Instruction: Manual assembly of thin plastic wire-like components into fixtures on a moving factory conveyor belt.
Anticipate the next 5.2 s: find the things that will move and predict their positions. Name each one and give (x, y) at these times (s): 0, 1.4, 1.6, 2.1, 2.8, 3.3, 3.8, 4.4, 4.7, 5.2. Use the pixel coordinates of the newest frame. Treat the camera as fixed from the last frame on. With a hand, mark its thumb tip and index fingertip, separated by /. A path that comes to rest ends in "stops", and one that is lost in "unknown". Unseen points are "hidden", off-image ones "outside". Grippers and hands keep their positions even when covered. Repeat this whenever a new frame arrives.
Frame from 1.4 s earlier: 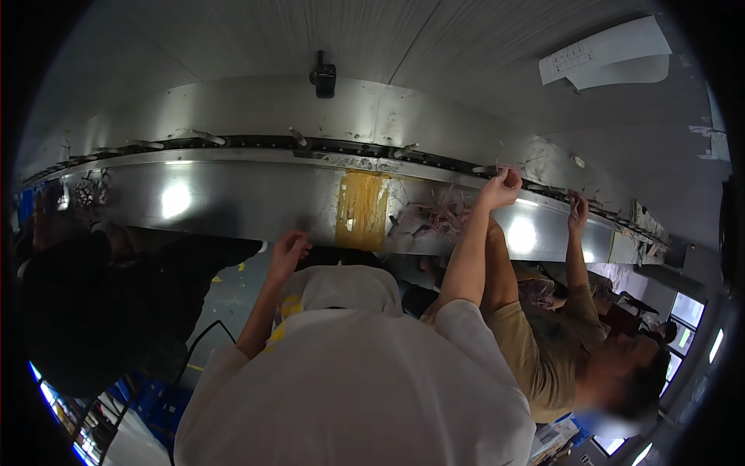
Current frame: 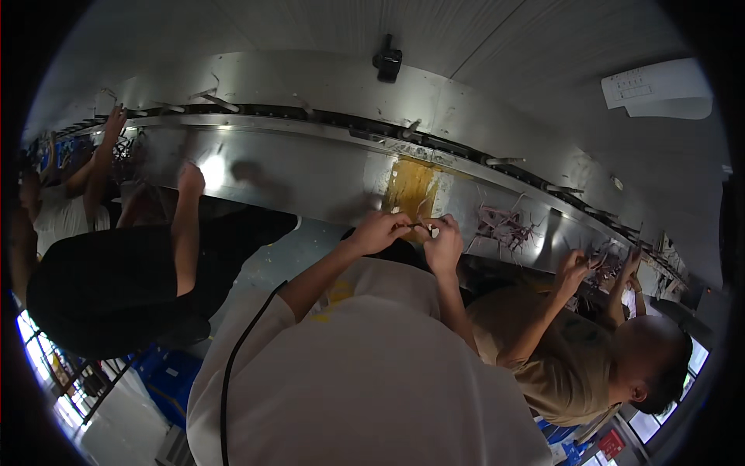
pink plastic wire-like component: (424, 226) (356, 151) (332, 98) (410, 107) (450, 175) (431, 245) (425, 237) (489, 230) (512, 154) (449, 120)
left hand: (407, 229)/(407, 223) (313, 191)/(321, 183) (285, 225)/(294, 222) (297, 234)/(306, 233) (335, 247)/(341, 246) (417, 248)/(421, 242) (413, 234)/(419, 229) (475, 235)/(476, 224) (395, 188)/(397, 178) (331, 209)/(338, 209)
right hand: (419, 227)/(427, 222) (334, 157)/(340, 145) (318, 100)/(325, 92) (398, 109)/(403, 104) (442, 178)/(450, 178) (427, 252)/(437, 251) (431, 274)/(443, 270) (478, 233)/(488, 226) (502, 157)/(508, 153) (439, 122)/(447, 118)

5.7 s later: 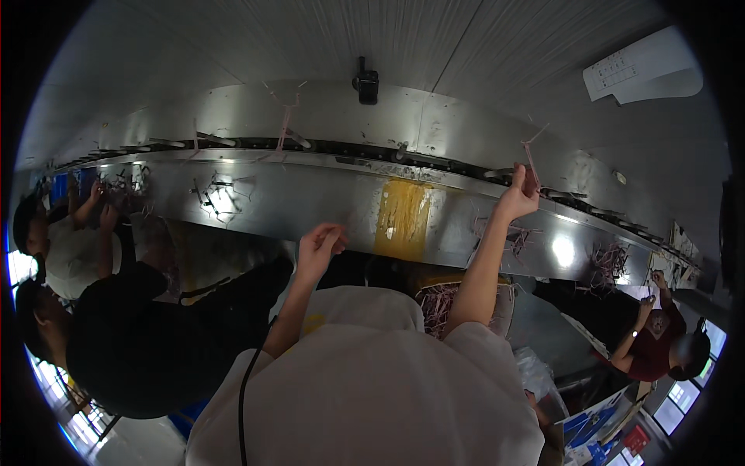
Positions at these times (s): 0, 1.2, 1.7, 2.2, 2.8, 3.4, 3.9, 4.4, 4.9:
pink plastic wire-like component: hidden hidden hidden hidden hidden (482, 323) (476, 303) (412, 257) (366, 230)
right hand: (521, 167)/(525, 166) (471, 316)/(478, 313) (473, 305)/(479, 309) (479, 299)/(487, 304) (481, 323)/(487, 328) (496, 330)/(495, 333) (485, 314)/(484, 316) (396, 298)/(400, 297) (357, 239)/(359, 228)

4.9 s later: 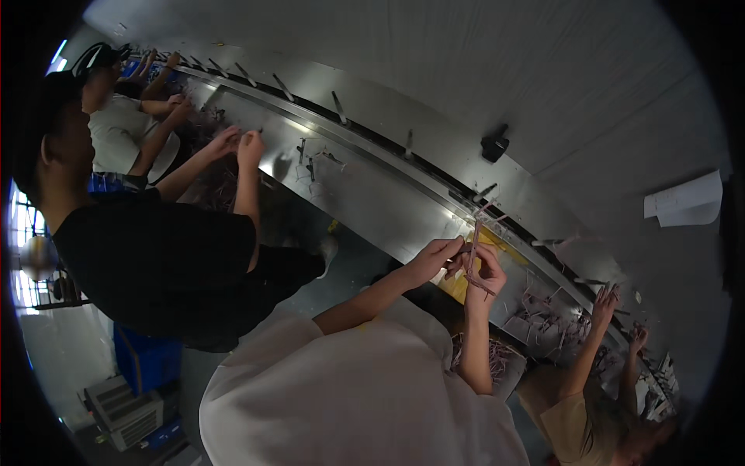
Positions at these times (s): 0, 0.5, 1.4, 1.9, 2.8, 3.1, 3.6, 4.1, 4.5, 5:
pink plastic wire-like component: (474, 250) (444, 149) (538, 216) (583, 257) hidden hidden hidden hidden hidden hidden
pink plastic wire-like component: hidden hidden hidden hidden hidden hidden (484, 371) (505, 384) (516, 318) (496, 263)
left hand: (457, 237)/(462, 261) (383, 223)/(395, 240) (397, 245)/(405, 262) (409, 253)/(414, 271) (399, 289)/(398, 301) (384, 308)/(382, 318) (411, 324)/(408, 333) (484, 377)/(491, 370) (500, 320)/(498, 328) (482, 268)/(487, 274)
right hand: (462, 255)/(469, 246) (440, 156)/(445, 150) (534, 214)/(538, 211) (584, 254)/(587, 254) (476, 374)/(481, 372) (470, 365)/(475, 367) (482, 374)/(480, 378) (496, 410)/(496, 407) (515, 362)/(510, 364) (490, 277)/(494, 267)

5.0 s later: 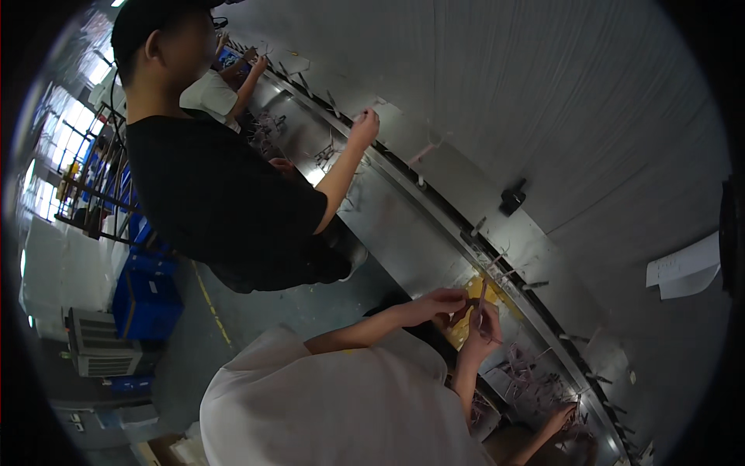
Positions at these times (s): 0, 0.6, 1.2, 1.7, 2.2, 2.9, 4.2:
pink plastic wire-like component: (481, 301) (445, 269) (463, 221) (501, 221) (551, 286) (596, 357) hidden
left hand: (465, 300)/(470, 309) (430, 270)/(439, 279) (413, 253)/(421, 267) (400, 262)/(403, 275) (412, 269)/(413, 282) (422, 279)/(419, 293) (424, 310)/(421, 319)
right hand: (473, 313)/(479, 305) (441, 278)/(443, 268) (453, 234)/(458, 228) (495, 223)/(497, 223) (545, 286)/(550, 285) (594, 354)/(596, 356) (507, 374)/(508, 377)

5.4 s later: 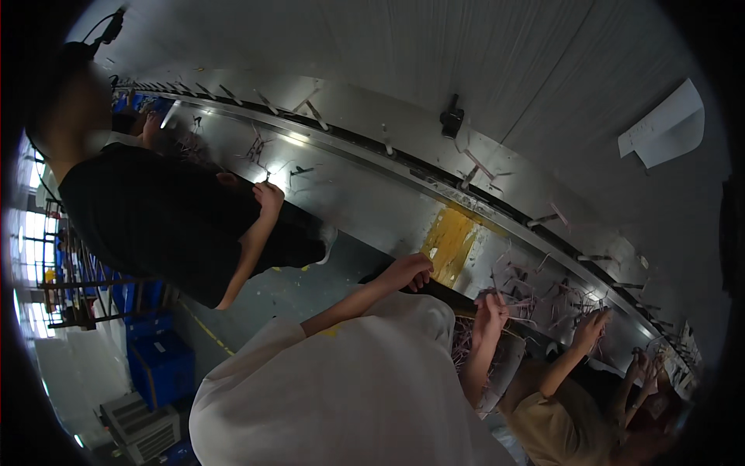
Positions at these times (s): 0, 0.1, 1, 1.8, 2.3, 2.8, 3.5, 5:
pink plastic wire-like component: (498, 299) (488, 274) (549, 212) hidden hidden hidden hidden hidden
pink plastic wire-like component: hidden hidden hidden hidden hidden hidden (490, 301) (395, 231)
left hand: (427, 260)/(428, 271) (419, 257)/(422, 267) (378, 237)/(381, 247) (395, 241)/(398, 251) (380, 270)/(381, 278) (396, 282)/(396, 289) (450, 297)/(448, 294) (379, 232)/(397, 244)
right hand: (489, 294)/(493, 287) (472, 272)/(478, 264) (545, 211)/(549, 211) (541, 300)/(541, 298) (457, 332)/(459, 337) (463, 348)/(464, 350) (500, 297)/(497, 295) (391, 242)/(390, 225)

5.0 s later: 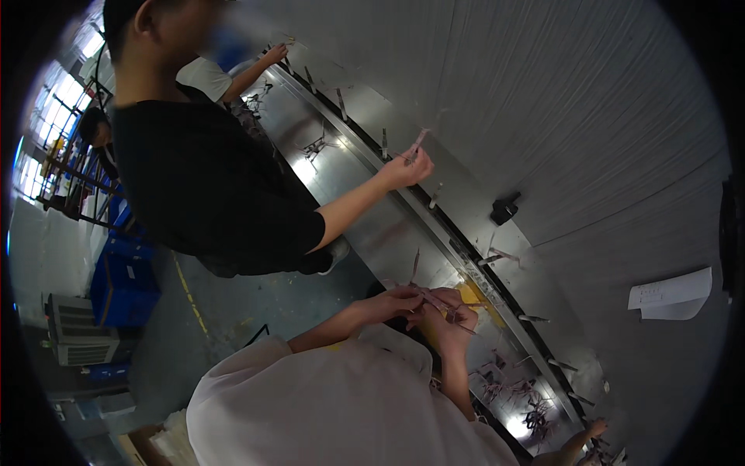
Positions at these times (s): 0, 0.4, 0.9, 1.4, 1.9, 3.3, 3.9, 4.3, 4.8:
pink plastic wire-like component: (434, 301) (432, 293) (538, 302) (563, 352) (580, 397) hidden hidden hidden hidden
pink plastic wire-like component: hidden hidden hidden hidden hidden (515, 252) (552, 323) (562, 361) hidden
left hand: (421, 296)/(429, 310) (420, 284)/(429, 299) (422, 291)/(423, 305) (418, 294)/(420, 308) (398, 274)/(404, 293) (401, 264)/(407, 279) (415, 267)/(417, 284) (417, 271)/(418, 286) (421, 291)/(419, 302)
right hand: (426, 308)/(433, 295) (427, 296)/(434, 284) (534, 299)/(540, 300) (563, 349)/(565, 352) (586, 389)/(583, 395) (507, 257)/(510, 254) (548, 319)/(551, 320) (561, 356)/(564, 361) (427, 397)/(427, 397)

